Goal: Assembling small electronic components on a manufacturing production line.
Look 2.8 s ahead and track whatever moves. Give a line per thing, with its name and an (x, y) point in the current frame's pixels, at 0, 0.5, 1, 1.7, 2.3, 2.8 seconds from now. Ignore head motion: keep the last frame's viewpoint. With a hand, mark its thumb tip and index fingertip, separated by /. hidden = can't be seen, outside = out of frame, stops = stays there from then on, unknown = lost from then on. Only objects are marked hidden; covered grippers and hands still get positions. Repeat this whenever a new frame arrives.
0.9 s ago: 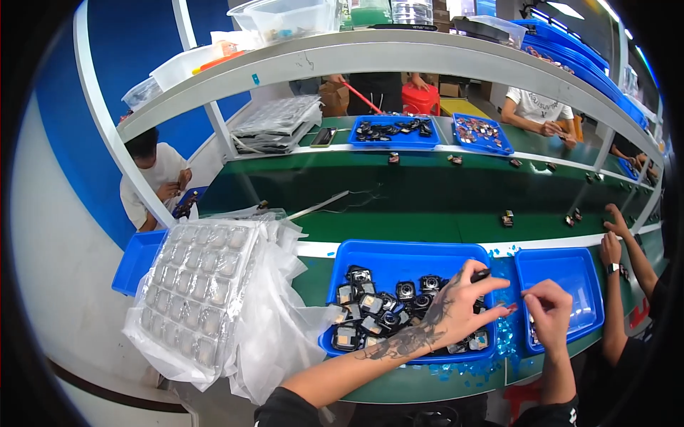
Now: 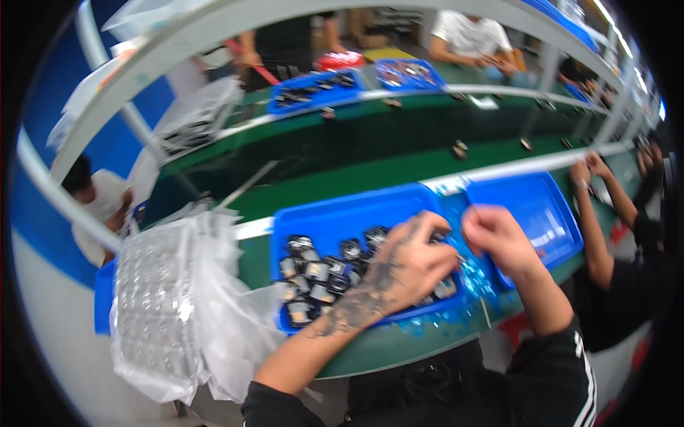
small black camera module housing: (437, 236) (418, 239) (408, 234) (409, 226) (445, 222) (445, 222)
left hand: (452, 263)/(452, 254) (445, 243)/(442, 241) (437, 231)/(434, 234) (411, 229)/(403, 218) (435, 242)/(435, 216) (439, 243)/(439, 214)
right hand: (463, 234)/(466, 236) (457, 230)/(455, 219) (467, 224)/(466, 213) (430, 241)/(424, 236) (456, 243)/(452, 231) (453, 238)/(454, 229)

